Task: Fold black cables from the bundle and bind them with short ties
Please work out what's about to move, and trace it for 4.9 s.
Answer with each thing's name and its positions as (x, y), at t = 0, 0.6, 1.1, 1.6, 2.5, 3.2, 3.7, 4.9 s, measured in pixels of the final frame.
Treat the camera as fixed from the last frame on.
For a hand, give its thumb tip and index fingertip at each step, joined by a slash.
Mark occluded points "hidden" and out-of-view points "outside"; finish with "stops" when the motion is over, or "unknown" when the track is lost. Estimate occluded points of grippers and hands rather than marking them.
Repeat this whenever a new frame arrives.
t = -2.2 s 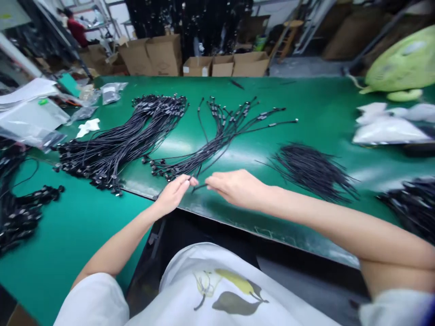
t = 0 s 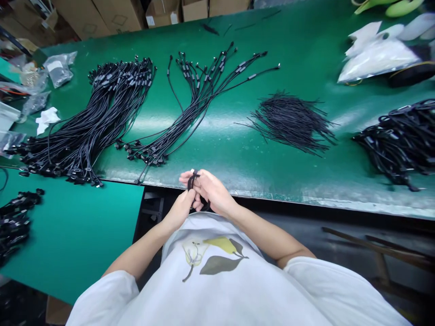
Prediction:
black cable: (193, 184) (208, 203) (209, 201) (216, 194) (209, 171) (208, 170) (206, 195) (191, 185)
short black tie: hidden hidden hidden hidden hidden (205, 177) hidden (191, 183)
left hand: (195, 189)/(197, 203) (207, 199)/(214, 210) (211, 192)/(216, 204) (210, 194)/(205, 204) (210, 173)/(208, 181) (202, 177)/(206, 177) (206, 196)/(200, 202) (176, 163)/(194, 183)
right hand: (200, 174)/(193, 181) (202, 168)/(200, 181) (206, 165)/(207, 167) (216, 194)/(206, 192) (268, 128)/(267, 129) (208, 181)/(206, 183) (204, 200)/(208, 198) (199, 188)/(202, 192)

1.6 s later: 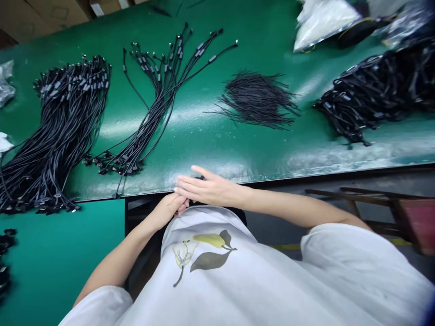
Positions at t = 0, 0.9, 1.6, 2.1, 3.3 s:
black cable: (193, 192) (183, 170) (182, 169) (184, 195) (165, 189)
short black tie: hidden hidden (180, 177) hidden (165, 187)
left hand: (187, 193)/(186, 204) (182, 173)/(184, 180) (177, 178)/(182, 176) (184, 196)/(180, 203) (143, 171)/(168, 187)
right hand: (191, 193)/(182, 193) (234, 112)/(234, 113) (183, 181)/(183, 183) (182, 202)/(187, 198) (174, 192)/(178, 194)

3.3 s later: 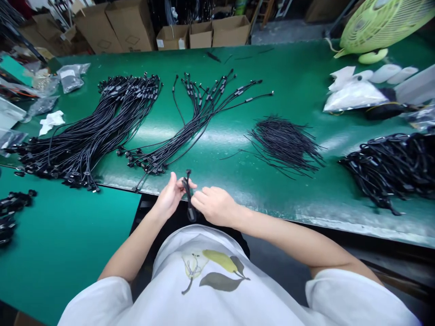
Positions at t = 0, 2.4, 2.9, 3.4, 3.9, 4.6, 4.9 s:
black cable: hidden hidden hidden (165, 48) (173, 180) (178, 199) (186, 183)
right hand: (197, 199)/(199, 203) (229, 127)/(214, 126) unknown

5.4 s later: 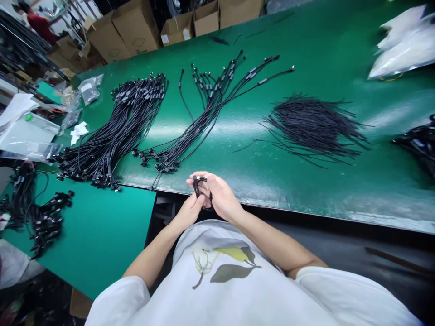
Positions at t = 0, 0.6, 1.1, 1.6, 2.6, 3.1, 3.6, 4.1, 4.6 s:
black cable: (200, 187) (222, 211) (224, 202) (227, 210) (224, 183) (237, 175) (218, 200) (221, 196) (222, 182)
left hand: (207, 196)/(209, 202) (220, 203)/(227, 211) (226, 195)/(232, 210) (226, 212)/(221, 218) (223, 187)/(223, 196) (236, 180)/(242, 176) (225, 193)/(222, 201) (224, 200)/(225, 199) (211, 182)/(222, 171)
right hand: (205, 176)/(197, 178) (211, 173)/(211, 181) (224, 164)/(223, 175) (227, 215)/(231, 212) (355, 107)/(351, 112) (242, 186)/(240, 190) (218, 203)/(223, 199) (213, 201)/(224, 196) (215, 172)/(213, 182)

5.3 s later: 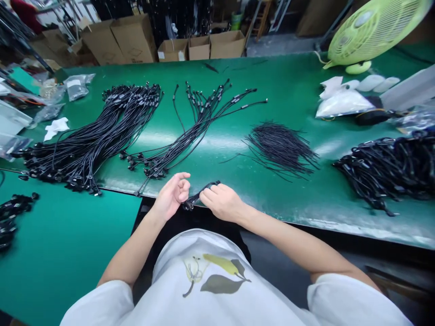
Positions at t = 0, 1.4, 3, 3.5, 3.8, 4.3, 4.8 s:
black cable: (199, 195) (223, 184) hidden hidden hidden hidden hidden
black cable: hidden hidden hidden (175, 137) (198, 154) (189, 175) (170, 145)
short black tie: (198, 196) (224, 184) hidden hidden hidden hidden hidden
left hand: (180, 175)/(189, 176) (232, 187)/(228, 170) (168, 154)/(167, 153) (141, 162)/(145, 161) (117, 165)/(123, 171) (176, 170)/(183, 174) (126, 163)/(134, 153)
right hand: (204, 197)/(208, 202) (228, 194)/(224, 185) (280, 141)/(275, 144) (209, 108)/(211, 115) (231, 108)/(244, 116) (211, 170)/(214, 175) (233, 156)/(226, 153)

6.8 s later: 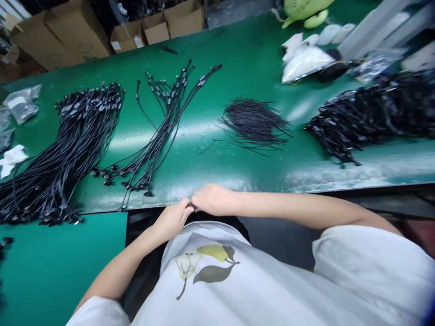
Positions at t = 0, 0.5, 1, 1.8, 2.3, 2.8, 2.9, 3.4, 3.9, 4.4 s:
black cable: (191, 206) (207, 203) (198, 183) (199, 177) (197, 178) (183, 206) (183, 209) (173, 178) (167, 204) (178, 187)
short black tie: hidden hidden hidden (250, 137) hidden hidden hidden (175, 184) (167, 200) (178, 187)
left hand: (194, 211)/(191, 217) (205, 201)/(201, 210) (198, 187)/(197, 196) (200, 181)/(203, 179) (194, 190)/(199, 190) (191, 198)/(188, 202) (192, 200)/(188, 204) (172, 182)/(180, 186) (152, 181)/(178, 195) (178, 188)/(184, 182)
right hand: (193, 214)/(196, 210) (208, 201)/(212, 198) (283, 113)/(285, 116) (252, 140)/(253, 144) (195, 198)/(195, 197) (191, 203)/(195, 204) (191, 203)/(198, 207) (178, 189)/(184, 192) (173, 198)/(182, 203) (180, 186)/(185, 193)

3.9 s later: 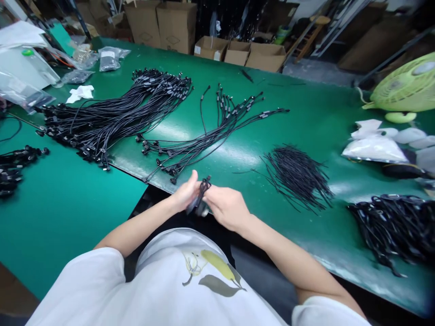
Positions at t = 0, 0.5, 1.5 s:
black cable: (200, 195) (213, 187) (417, 213)
short black tie: (202, 192) (213, 187) hidden
left hand: (200, 168)/(212, 193) (216, 188)/(219, 185) (219, 192)/(217, 187)
right hand: (210, 193)/(213, 202) (215, 186)/(215, 195) outside/(431, 213)

